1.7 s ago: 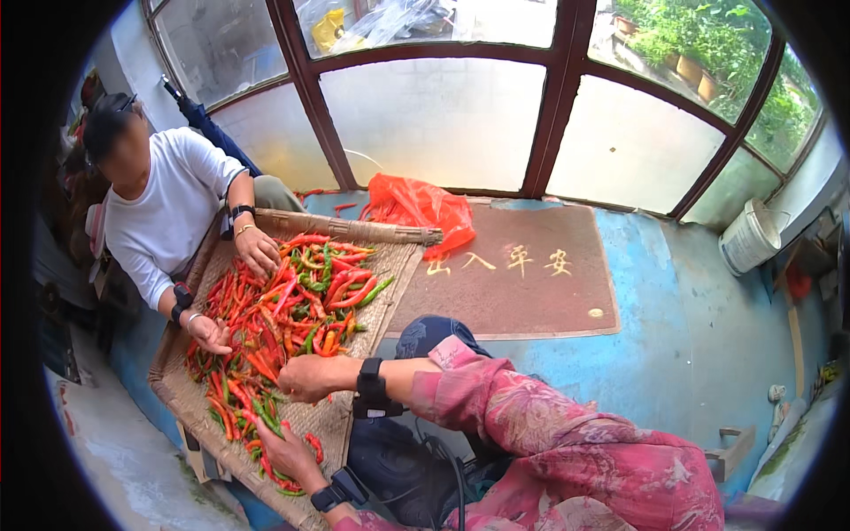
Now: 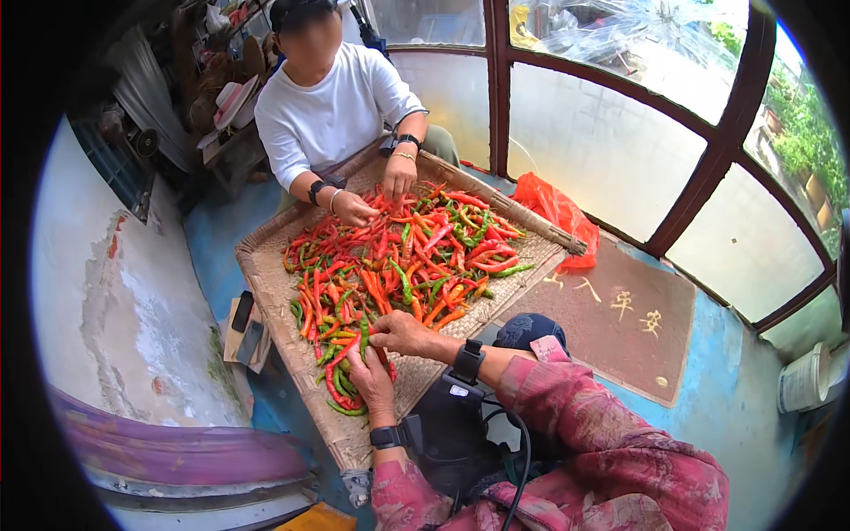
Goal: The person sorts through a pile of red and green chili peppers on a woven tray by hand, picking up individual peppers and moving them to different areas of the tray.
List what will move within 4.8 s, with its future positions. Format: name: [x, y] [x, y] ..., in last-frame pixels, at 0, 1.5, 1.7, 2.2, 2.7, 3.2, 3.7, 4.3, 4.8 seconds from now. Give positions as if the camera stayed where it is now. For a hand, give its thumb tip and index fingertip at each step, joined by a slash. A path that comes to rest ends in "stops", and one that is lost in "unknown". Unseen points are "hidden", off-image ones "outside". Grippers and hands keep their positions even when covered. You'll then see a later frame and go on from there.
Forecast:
orange chili pepper: hidden hidden hidden hidden hidden hidden hidden [357, 337] [373, 245]
slender red chili pepper: hidden hidden hidden [335, 384] [335, 384] [335, 384] [335, 384] [335, 384] [332, 345]
left hand: [368, 346]/[365, 342] [361, 350]/[359, 338] [365, 346]/[361, 334] [396, 388]/[381, 367] [385, 370]/[385, 363] [387, 358]/[382, 350] [369, 348]/[354, 333] [362, 340]/[360, 340] [345, 353]/[343, 344]
right hand: [370, 340]/[377, 339] [390, 351]/[386, 338] [387, 374]/[387, 361] [408, 251]/[417, 232] [397, 321]/[391, 311] [397, 347]/[403, 341] [406, 268]/[407, 246] [385, 353]/[377, 339] [383, 274]/[388, 272]

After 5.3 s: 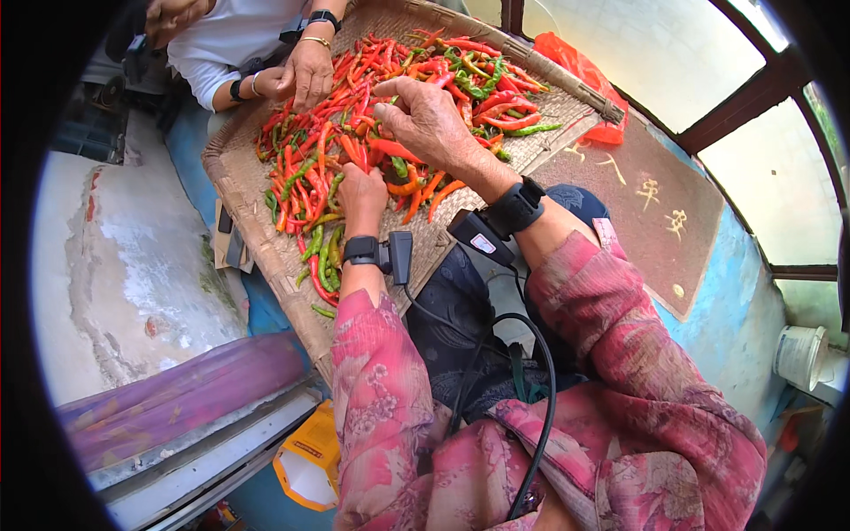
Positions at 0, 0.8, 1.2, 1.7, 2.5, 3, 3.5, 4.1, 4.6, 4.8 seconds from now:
slender red chili pepper: [363, 157] [324, 214] [341, 226] [354, 224] [377, 221] [374, 208] [349, 172] hidden hidden hidden
thick orange-red chili pepper: [351, 150] [322, 186] [368, 99] hidden hidden hidden hidden hidden hidden hidden
short orange chili pepper: hidden hidden [343, 190] [357, 158] hidden hidden hidden hidden hidden hidden
long orange-red chili pepper: hidden [305, 188] [327, 197] [348, 188] [371, 171] hidden hidden hidden hidden hidden
left hand: [371, 169]/[356, 172] [344, 196]/[345, 190] [350, 212]/[366, 212] [365, 205]/[375, 202] [388, 200]/[397, 217] [380, 205]/[377, 205] [345, 194]/[353, 188] [365, 211]/[357, 200] [373, 221]/[361, 214] [382, 226]/[373, 219]
right hand: [379, 108]/[382, 93] [374, 214]/[384, 202] [387, 122]/[395, 106] [363, 176]/[377, 174] [376, 174]/[387, 180] [379, 203]/[382, 203] [370, 185]/[381, 179] [364, 163]/[363, 157] [359, 217]/[379, 212] [364, 213]/[384, 208]

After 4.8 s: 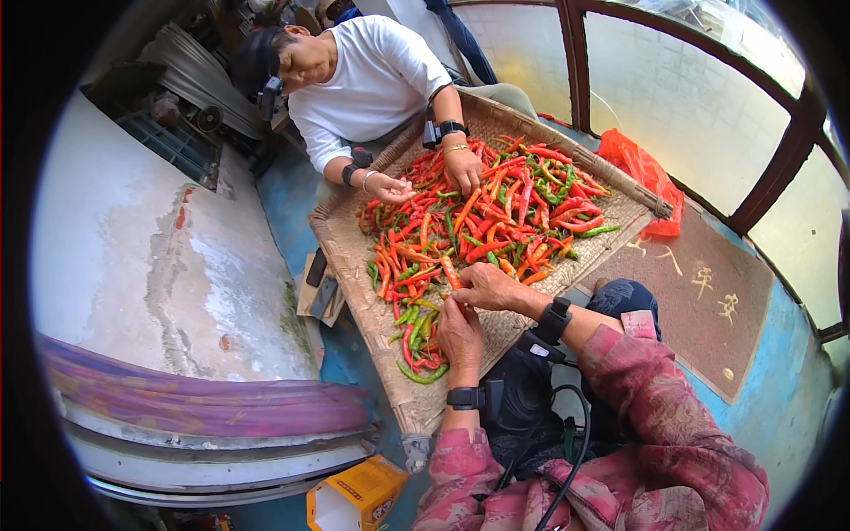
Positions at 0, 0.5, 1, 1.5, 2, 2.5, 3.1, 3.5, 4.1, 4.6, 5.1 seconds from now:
orange-red chili pepper: [450, 273] [464, 221] [465, 214] [465, 214] hidden hidden hidden hidden hidden hidden hidden
left hand: [466, 306]/[460, 300] [458, 308]/[451, 294] [455, 305]/[442, 294] [450, 314]/[441, 297] [422, 312]/[416, 298] [413, 304]/[415, 293] [468, 283]/[444, 262] [464, 289]/[453, 277] [456, 299]/[442, 296] [461, 303]/[449, 298] [461, 299]/[451, 298]
right hand: [453, 294]/[470, 292] [477, 258]/[472, 240] [471, 310]/[475, 299] [469, 287]/[459, 274] [454, 257]/[460, 255] [458, 303]/[451, 293] [479, 238]/[483, 213] [479, 254]/[481, 246] [464, 296]/[463, 280] [467, 238]/[471, 241] [472, 279]/[464, 261]

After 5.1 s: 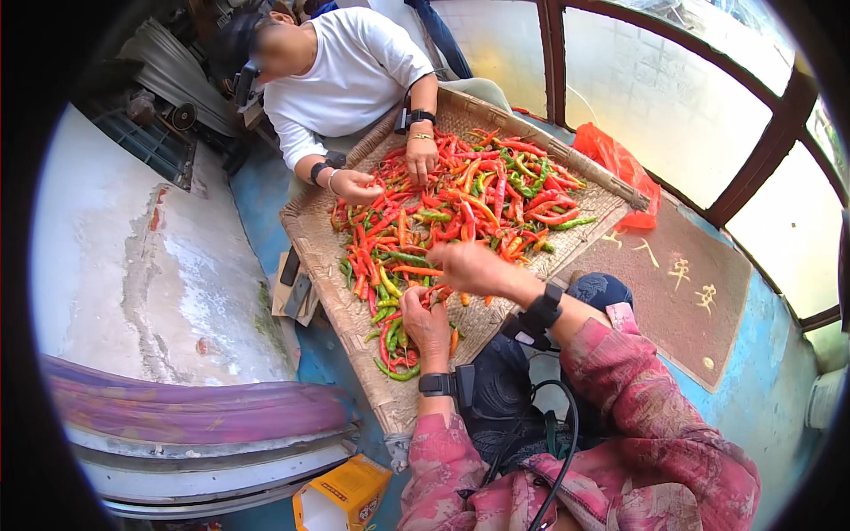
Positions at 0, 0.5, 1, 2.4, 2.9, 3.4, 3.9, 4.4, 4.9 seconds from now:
long tapered orange-red chili pepper: hidden hidden hidden [424, 266] [431, 253] [431, 253] [433, 262] [401, 282] [448, 177]
left hand: [436, 293]/[426, 292] [433, 289]/[428, 291] [424, 300]/[413, 290] [421, 307]/[413, 302] [398, 307]/[398, 296] [393, 299]/[391, 288] [436, 294]/[439, 282] [414, 280]/[412, 278] [281, 446]/[283, 407]
right hand: [447, 272]/[438, 254] [447, 284]/[453, 275] [447, 245]/[452, 234] [444, 285]/[437, 278] [451, 241]/[443, 217] [438, 293]/[446, 285] [452, 234]/[456, 224] [437, 292]/[432, 274] [457, 197]/[466, 176]

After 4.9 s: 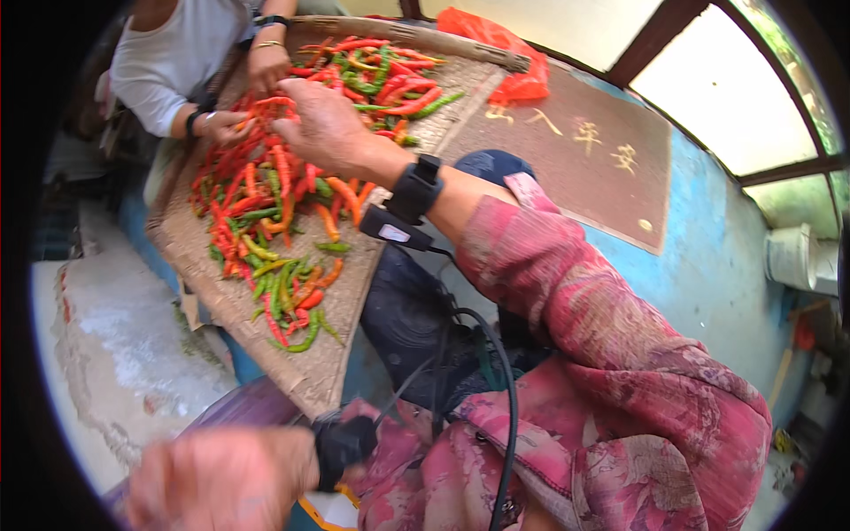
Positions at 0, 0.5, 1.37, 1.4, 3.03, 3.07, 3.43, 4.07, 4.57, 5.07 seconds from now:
yellow-orange chili pepper: hidden hidden hidden hidden [293, 222] [296, 221] [268, 234] [296, 125] hidden hidden
curved red chili pepper: hidden hidden hidden hidden hidden hidden [327, 243] [332, 240] [278, 161] hidden
curved green chili pepper: hidden hidden hidden hidden hidden hidden hidden [278, 249] [255, 276] [277, 222]
left hand: [186, 499]/[164, 461] [241, 470]/[224, 442] [241, 401]/[224, 373] [241, 400]/[224, 372] [224, 311]/[213, 301] [244, 301]/[230, 291] [316, 258]/[291, 244] [294, 256]/[286, 258] [259, 272]/[252, 265] [296, 245]/[281, 242]
right hand: [290, 122]/[297, 94] [334, 260]/[332, 249] [293, 209]/[289, 193] [294, 217]/[291, 201] [316, 241]/[318, 228] [316, 244]/[317, 230] [293, 239]/[297, 231] [347, 231]/[345, 226] [287, 156]/[288, 155] [301, 234]/[307, 220]

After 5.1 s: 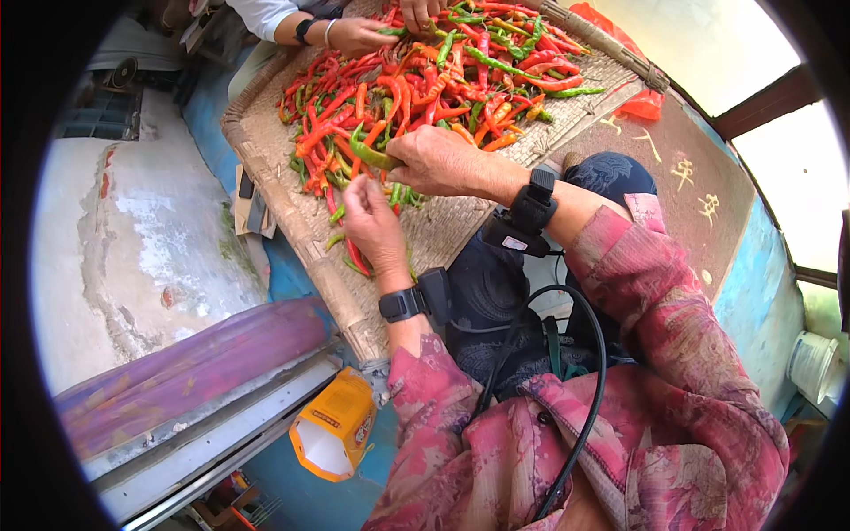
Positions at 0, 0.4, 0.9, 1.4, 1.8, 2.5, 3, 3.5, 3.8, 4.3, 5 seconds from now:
curved green chili pepper: [372, 154] [385, 108] hidden hidden hidden hidden hidden hidden hidden hidden hidden
wrinkled green chili pepper: hidden hidden hidden [352, 190] [373, 204] [410, 36] [453, 46] hidden hidden hidden hidden
left hand: [383, 184]/[366, 176] [410, 201]/[393, 177] [396, 185]/[388, 176] [363, 187]/[343, 175] [351, 199]/[330, 187] [383, 198]/[372, 185] [386, 183]/[379, 166] [414, 178]/[394, 167] [415, 190]/[410, 181] [412, 198]/[405, 188] [380, 187]/[375, 179]
right hand: [395, 174]/[404, 162] [399, 117]/[398, 101] [414, 177]/[414, 170] [411, 101]/[409, 77] [399, 208]/[404, 199] [409, 71]/[419, 55] [399, 179]/[404, 169] [428, 61]/[439, 53] [420, 100]/[430, 94] [423, 171]/[430, 160] [421, 68]/[428, 37]

